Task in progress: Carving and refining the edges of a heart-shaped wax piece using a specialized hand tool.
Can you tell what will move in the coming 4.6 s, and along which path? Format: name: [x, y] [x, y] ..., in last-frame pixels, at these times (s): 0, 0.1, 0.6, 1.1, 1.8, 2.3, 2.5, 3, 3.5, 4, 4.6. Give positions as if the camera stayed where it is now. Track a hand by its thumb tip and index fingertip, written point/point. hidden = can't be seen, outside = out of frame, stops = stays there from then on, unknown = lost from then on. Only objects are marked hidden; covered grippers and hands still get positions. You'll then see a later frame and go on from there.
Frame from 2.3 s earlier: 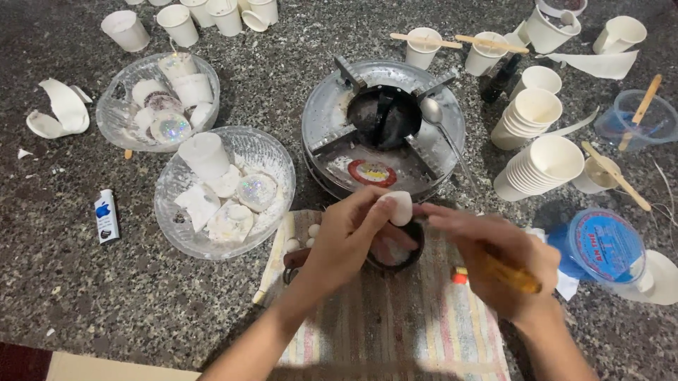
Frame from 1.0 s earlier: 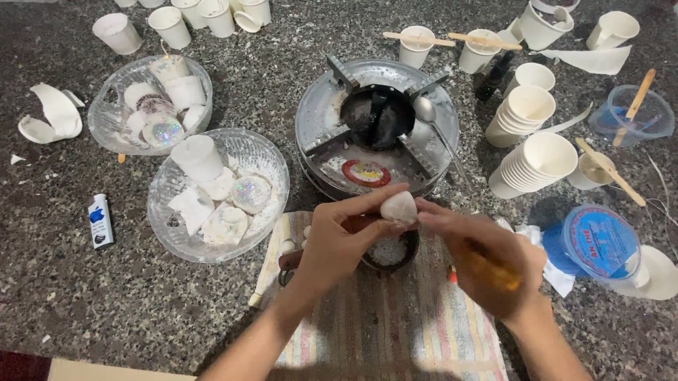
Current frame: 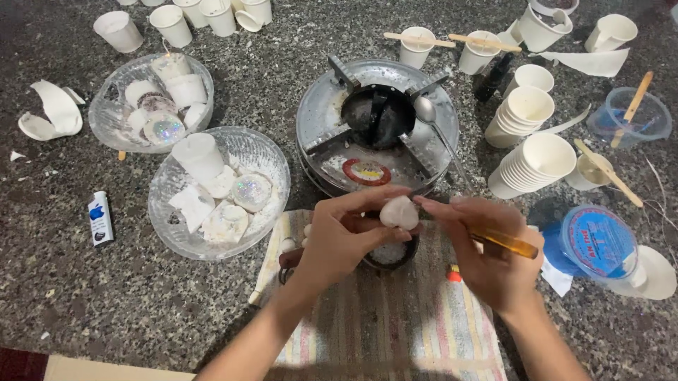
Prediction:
orange-handled scissors: [479, 235] [478, 240] [483, 249] [486, 232] [476, 225] [472, 224] [472, 222] [474, 224] [474, 226] [478, 231] [470, 228]
left hand: [407, 237]/[407, 194] [406, 232]/[404, 192] [407, 227]/[400, 191] [412, 236]/[397, 221] [401, 225]/[399, 202] [393, 220]/[404, 199] [394, 220]/[405, 202] [393, 220]/[407, 207] [394, 219]/[407, 207] [389, 216]/[398, 198] [390, 215]/[396, 195]
right hand: [445, 216]/[433, 209] [441, 219]/[425, 216] [438, 221]/[424, 222] [443, 226]/[449, 213] [432, 223]/[438, 203] [431, 225]/[440, 192] [434, 225]/[446, 189] [434, 227]/[449, 187] [435, 232]/[448, 187] [434, 236]/[445, 188] [428, 227]/[430, 198]

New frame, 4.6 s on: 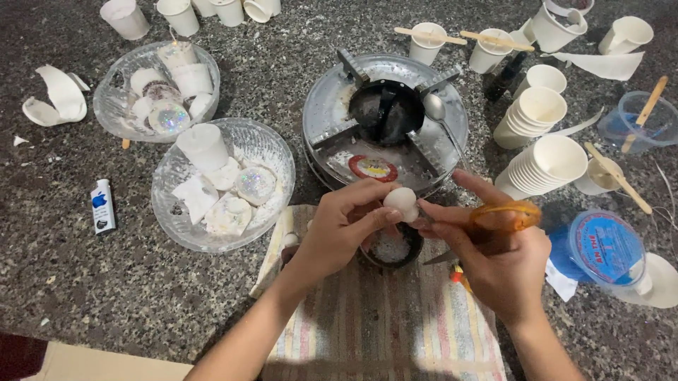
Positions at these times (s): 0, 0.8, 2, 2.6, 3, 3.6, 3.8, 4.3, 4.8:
orange-handled scissors: [479, 229] [472, 235] [452, 269] [483, 231] [479, 229] [464, 248] [462, 258] [475, 233] [460, 249]
left hand: [398, 213]/[403, 193] [397, 211]/[400, 189] [396, 206]/[396, 199] [408, 227]/[405, 193] [410, 228]/[409, 195] [401, 215]/[402, 194] [403, 217]/[401, 189] [408, 223]/[408, 195] [399, 217]/[401, 193]
right hand: [436, 226]/[438, 197] [433, 228]/[433, 203] [433, 223]/[436, 207] [440, 217]/[474, 171] [436, 221]/[436, 206] [436, 226]/[466, 179] [438, 223]/[446, 199] [440, 222]/[434, 207] [436, 227]/[461, 182]

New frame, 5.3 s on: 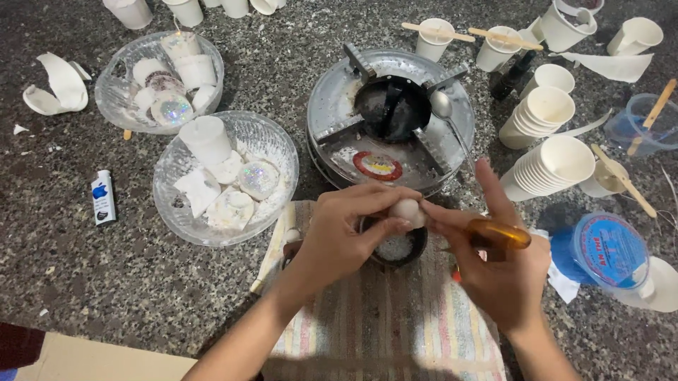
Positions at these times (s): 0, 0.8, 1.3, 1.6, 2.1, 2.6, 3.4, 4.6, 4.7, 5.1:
orange-handled scissors: [479, 233] [464, 264] [459, 261] [497, 235] [491, 238] [488, 251] [482, 256] [494, 254] [487, 258] [499, 243]
left hand: [411, 220]/[418, 197] [409, 220]/[408, 190] [408, 218]/[409, 190] [414, 225]/[417, 193] [414, 228]/[413, 201] [416, 226]/[406, 201] [414, 226]/[401, 203] [419, 233]/[402, 210] [417, 230]/[403, 208] [416, 232]/[409, 202]
right hand: [443, 225]/[438, 211] [445, 226]/[463, 197] [444, 227]/[465, 193] [453, 218]/[466, 192] [449, 220]/[475, 173] [445, 220]/[513, 174] [442, 220]/[470, 187] [450, 228]/[519, 180] [441, 228]/[514, 183] [456, 217]/[522, 161]

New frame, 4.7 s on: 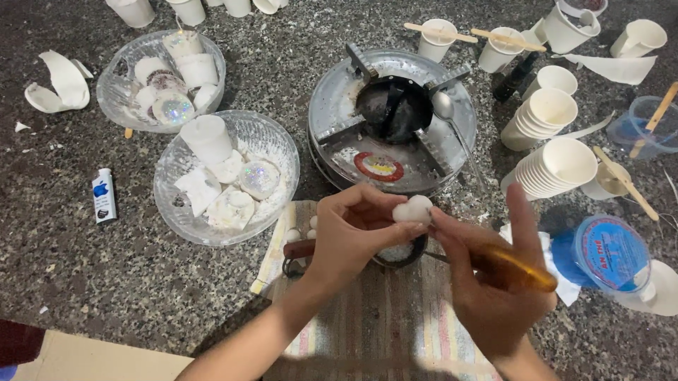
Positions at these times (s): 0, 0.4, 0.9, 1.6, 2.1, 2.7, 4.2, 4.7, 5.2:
white heart-shaped wax piece: [413, 211] [418, 213] [420, 213] [418, 210] [419, 213] [409, 210] [407, 207] [393, 198] [389, 193]
orange-handled scissors: [489, 260] [501, 245] [505, 246] [503, 250] [504, 242] [473, 274] [492, 235] [471, 231] [461, 243]
left hand: [419, 231]/[404, 209] [418, 233]/[411, 203] [419, 227]/[418, 195] [416, 226]/[418, 194] [419, 230]/[419, 199] [418, 229]/[413, 188] [417, 238]/[420, 189] [408, 227]/[397, 182] [402, 224]/[397, 177]
right hand: [443, 229]/[517, 185] [458, 218]/[525, 162] [457, 226]/[504, 176] [461, 225]/[510, 177] [457, 224]/[493, 171] [455, 226]/[440, 220] [458, 213]/[483, 178] [425, 232]/[430, 195] [421, 241]/[411, 229]

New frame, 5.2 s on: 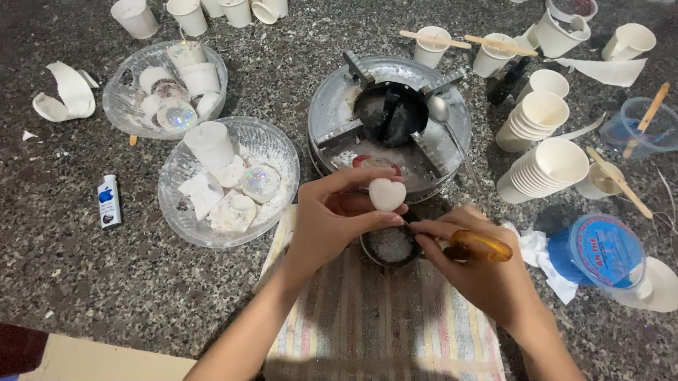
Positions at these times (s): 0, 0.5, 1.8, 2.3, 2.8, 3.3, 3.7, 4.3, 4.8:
white heart-shaped wax piece: [387, 194] [400, 209] [406, 212] [412, 217] [407, 208] [412, 216] [414, 222] [411, 226] [411, 228]
orange-handled scissors: [458, 242] [494, 233] [449, 262] [464, 245] [472, 253] [476, 246] [482, 245] [476, 240] [472, 243]
left hand: [400, 224]/[394, 179] [408, 239]/[405, 193] [418, 238]/[408, 197] [418, 244]/[415, 199] [413, 232]/[409, 188] [415, 241]/[415, 192] [416, 246]/[417, 208] [417, 240]/[418, 206] [419, 241]/[421, 207]
right hand: [418, 240]/[409, 229] [451, 231]/[444, 212] [426, 246]/[425, 232] [442, 230]/[433, 220] [447, 252]/[425, 223] [447, 233]/[432, 220] [458, 226]/[444, 216] [455, 225]/[435, 215] [448, 227]/[435, 220]

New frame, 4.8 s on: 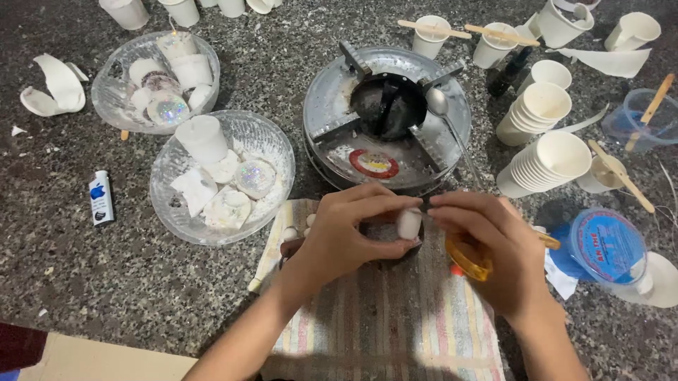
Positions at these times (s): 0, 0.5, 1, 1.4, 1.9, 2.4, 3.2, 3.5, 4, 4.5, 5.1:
white heart-shaped wax piece: [409, 223] [409, 220] [409, 221] [407, 221] [410, 220] [402, 207] [407, 209] [409, 216] stops
orange-handled scissors: [471, 239] [474, 234] [469, 235] [474, 239] [480, 234] [463, 254] [460, 251] [484, 221] [483, 226] stops
left hand: [416, 237]/[418, 202] [417, 240]/[415, 203] [418, 244]/[418, 205] [416, 244]/[418, 203] [416, 244]/[420, 201] [404, 226]/[410, 192] [408, 232]/[414, 192] [414, 242]/[420, 202] stops
right hand: [447, 222]/[433, 215] [445, 217]/[435, 214] [446, 216]/[436, 213] [443, 222]/[437, 219] [446, 214]/[442, 214] [435, 233]/[418, 226] [431, 231]/[424, 225] [449, 211]/[444, 213] [446, 214]/[440, 217] [445, 215]/[436, 223] [442, 218]/[433, 216]

